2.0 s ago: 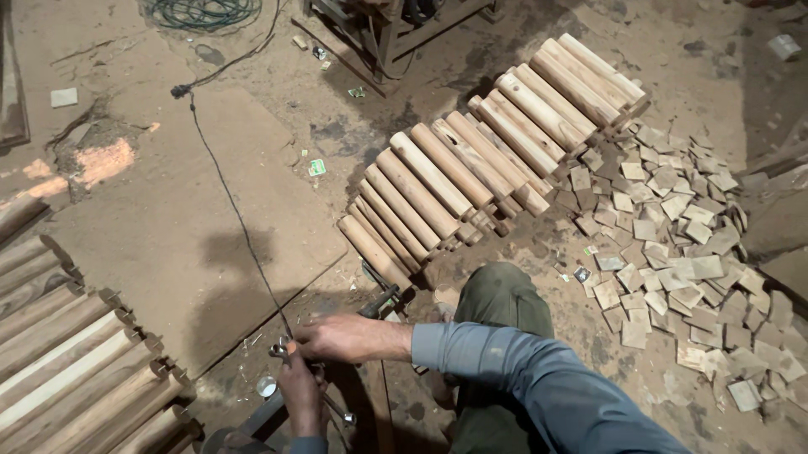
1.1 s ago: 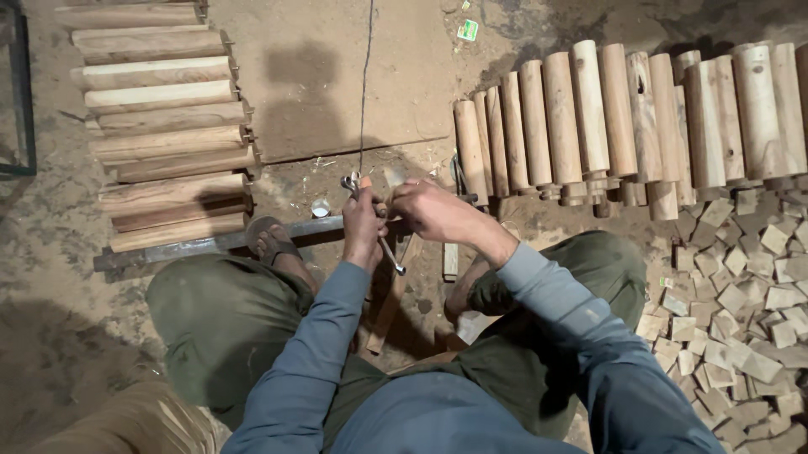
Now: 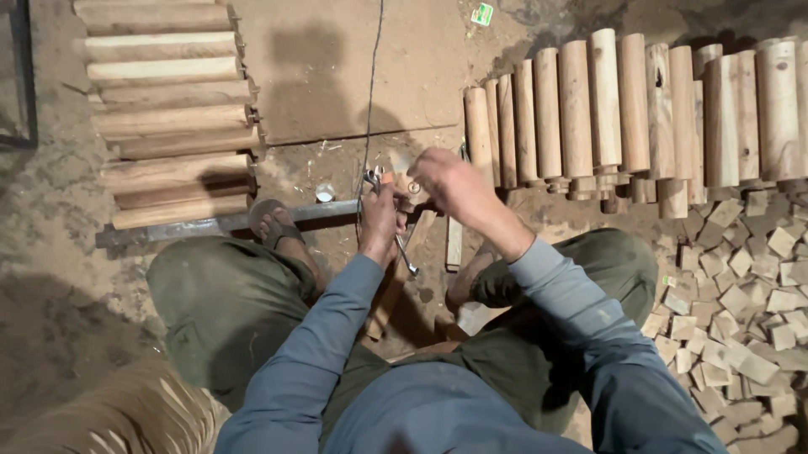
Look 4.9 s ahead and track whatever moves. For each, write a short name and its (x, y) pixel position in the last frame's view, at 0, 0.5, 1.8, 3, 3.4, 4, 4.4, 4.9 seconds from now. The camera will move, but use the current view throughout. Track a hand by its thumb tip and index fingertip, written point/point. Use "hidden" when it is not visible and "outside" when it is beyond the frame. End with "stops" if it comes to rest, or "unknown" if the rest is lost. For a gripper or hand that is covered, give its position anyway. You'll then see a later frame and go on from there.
bunch of steel wrenches: (389, 223) (374, 208) (415, 156) (430, 154) (430, 156) (435, 154) (441, 147) (451, 164)
metal clamp handle rod: (468, 166) (468, 166) (454, 151) (468, 176) (480, 205) (480, 199) (474, 183) (476, 164)
left hand: (388, 181)/(403, 198) (368, 171)/(373, 185) (423, 147)/(417, 138) (431, 145)/(426, 141) (432, 143)/(426, 144) (442, 140)/(433, 138) (446, 137)/(437, 139) (446, 155)/(439, 154)
right hand: (423, 190)/(413, 180) (413, 217)/(413, 169) (459, 159)/(468, 153) (473, 187)/(471, 194) (479, 224)/(480, 230) (470, 205)/(488, 193) (474, 187)/(483, 185) (481, 121)/(478, 137)

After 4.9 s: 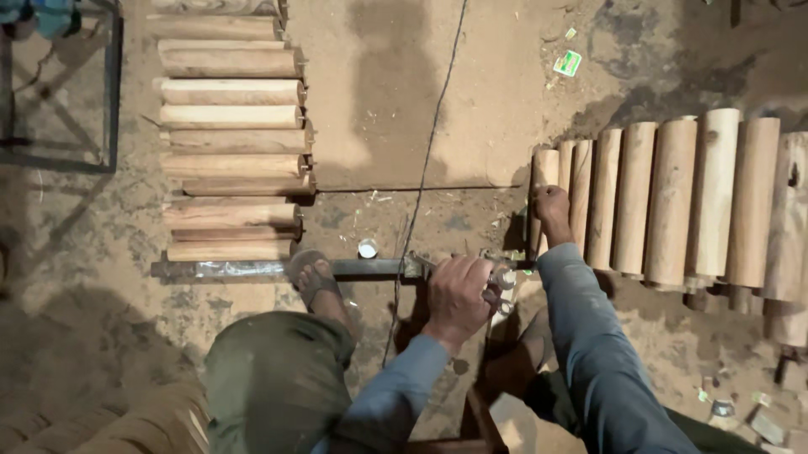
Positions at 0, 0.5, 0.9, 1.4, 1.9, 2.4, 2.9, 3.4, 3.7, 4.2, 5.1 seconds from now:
bunch of steel wrenches: (501, 286) (426, 272) (381, 243) (381, 196) (352, 213) (370, 244) (411, 366) (284, 296) (314, 265) (366, 225) (340, 275)
round wooden leg: hidden (454, 282) (441, 278) (441, 278) (441, 278) (458, 282) (337, 173) hidden hidden hidden hidden
round wooden leg: (670, 202) (670, 202) (670, 202) (670, 202) (670, 202) (670, 202) (670, 202) (670, 202) (670, 202) (667, 153) (466, 308)
metal clamp handle rod: (530, 227) (518, 274) (527, 284) (512, 264) hidden hidden hidden hidden (523, 272) stops
left hand: (495, 273)/(486, 272) (441, 261)/(439, 260) (411, 243)/(405, 262) (423, 191)/(414, 210) (387, 182)/(383, 200) (404, 248)/(416, 254) (402, 397)/(429, 350) (318, 310)/(328, 325) (316, 237)/(327, 247) (359, 181)/(372, 198) (332, 223)/(342, 235)
right hand: (540, 178)/(535, 194) (519, 293)/(519, 294) (524, 259)/(525, 252) (511, 246)/(516, 246) (537, 230)/(534, 239) (451, 312)/(459, 272) (344, 160)/(359, 138) (373, 150)/(380, 138) (611, 221)/(656, 212) (653, 210)/(704, 203) (510, 289)/(526, 259)

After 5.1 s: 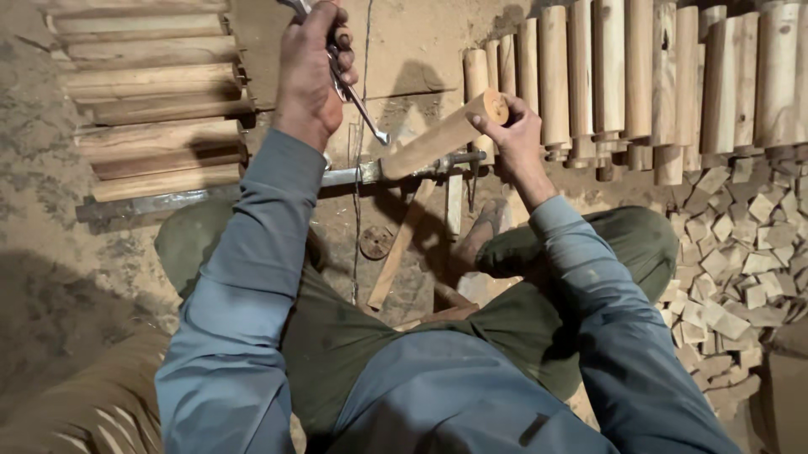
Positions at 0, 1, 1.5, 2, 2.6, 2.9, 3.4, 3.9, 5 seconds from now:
bunch of steel wrenches: (336, 66) (412, 99) (414, 92) (414, 90) (408, 97) (405, 95) (410, 96) (406, 89) (429, 115)
round wooden leg: (442, 136) (415, 143) (424, 117) hidden hidden hidden (424, 125) (418, 123) (421, 139)
metal clamp handle rod: (473, 184) (476, 178) (478, 175) (457, 113) (476, 179) (472, 172) (466, 160) (474, 169) (472, 109)
left hand: outside/(337, 19) (416, 103)/(402, 92) (425, 94)/(410, 86) (427, 89)/(410, 87) (420, 97)/(406, 92) (419, 97)/(405, 91) (424, 95)/(407, 98) (418, 96)/(404, 94) (432, 116)/(422, 96)
right hand: (479, 117)/(490, 95) (440, 150)/(442, 116) (471, 162)/(489, 161) (464, 107)/(466, 108) (484, 176)/(490, 173) (485, 101)/(485, 101) (465, 151)/(473, 143) (478, 171)/(483, 173) (475, 48)/(480, 45)

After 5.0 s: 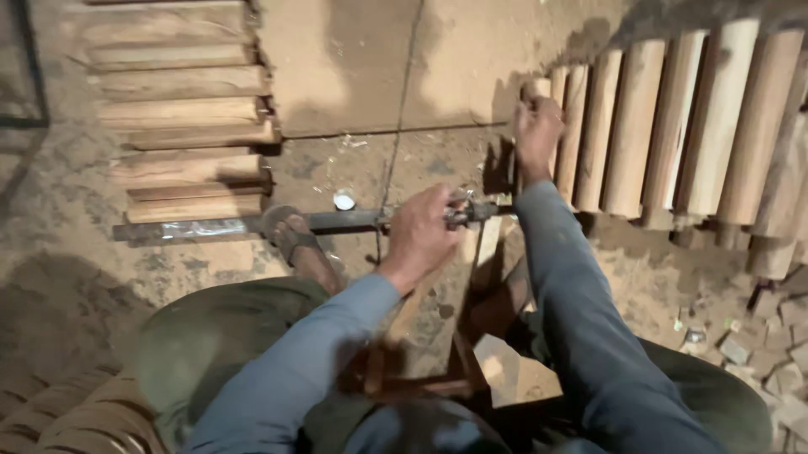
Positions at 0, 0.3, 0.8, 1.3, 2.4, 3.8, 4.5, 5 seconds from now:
bunch of steel wrenches: (457, 212) (430, 163) (443, 331) (400, 336) (446, 361) (444, 434) (443, 419) (430, 350)
metal clamp handle rod: (515, 170) (530, 189) stops
brass-coloured threaded bolt: hidden hidden hidden hidden hidden (485, 428) (482, 411) (445, 405)
left hand: (460, 213)/(450, 189) (453, 185)/(450, 170) (475, 324)/(471, 299) (421, 319)/(419, 315) (469, 338)/(461, 341) (470, 412)/(494, 394) (474, 405)/(490, 384) (447, 338)/(460, 341)
right hand: (528, 99)/(535, 94) (556, 182)/(558, 188) (789, 298)/(780, 291) (584, 305)/(587, 291) (685, 297)/(694, 288) (513, 440)/(511, 440) (492, 413)/(500, 417) outside

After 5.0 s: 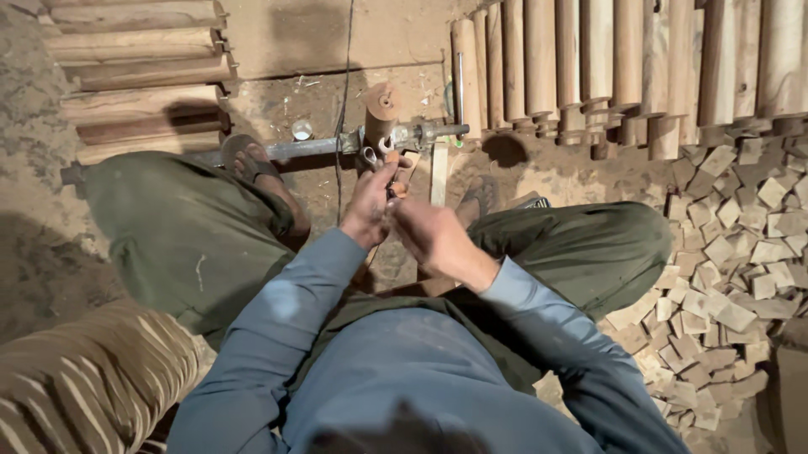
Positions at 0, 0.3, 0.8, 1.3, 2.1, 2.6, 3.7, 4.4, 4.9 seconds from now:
bunch of steel wrenches: (383, 177) (391, 190) (380, 161) (392, 192) (392, 183) (394, 182) (405, 206) (401, 207) (401, 195)
brass-coloured threaded bolt: (395, 202) (398, 196) (402, 186) (406, 177) (413, 182) (412, 180) (428, 176) (448, 163) (442, 178)
left hand: (395, 162)/(407, 166) (398, 158)/(410, 164) (394, 156)/(402, 161) (396, 161)/(403, 154) (400, 164)/(404, 153) (408, 160)/(407, 150) (413, 167)/(417, 137) (404, 170)/(403, 138) (430, 182)/(421, 168)
right hand: (396, 231)/(403, 224) (396, 224)/(403, 217) (398, 229)/(399, 221) (421, 191)/(424, 185) (424, 194)/(433, 189) (418, 183)/(423, 185) (442, 174)/(430, 179) (457, 164)/(448, 176) (443, 175)/(437, 185)

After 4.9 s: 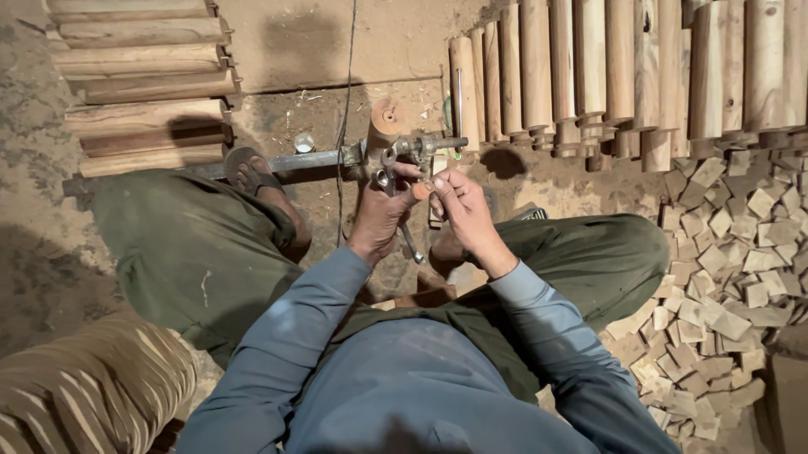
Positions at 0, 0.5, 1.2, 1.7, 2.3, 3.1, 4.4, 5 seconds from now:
bunch of steel wrenches: (395, 202) (402, 201) (398, 208) (398, 206) (331, 205) (325, 200) (330, 216) (327, 210)
brass-coloured threaded bolt: (436, 185) (434, 188) (435, 192) (434, 194) (401, 195) (293, 103) (312, 108) (308, 113)
left hand: (424, 189)/(415, 176) (425, 198)/(429, 175) (423, 192)/(417, 181) (423, 192)/(416, 188) (353, 189)/(357, 187) (340, 197)/(344, 188) (346, 224)/(340, 205) (336, 219)/(332, 198)
right hand: (437, 182)/(431, 192) (443, 181)/(433, 190) (430, 198)/(434, 182) (430, 197)/(428, 194) (406, 198)/(395, 190) (298, 99)/(299, 91) (316, 113)/(315, 106) (314, 125)/(309, 119)

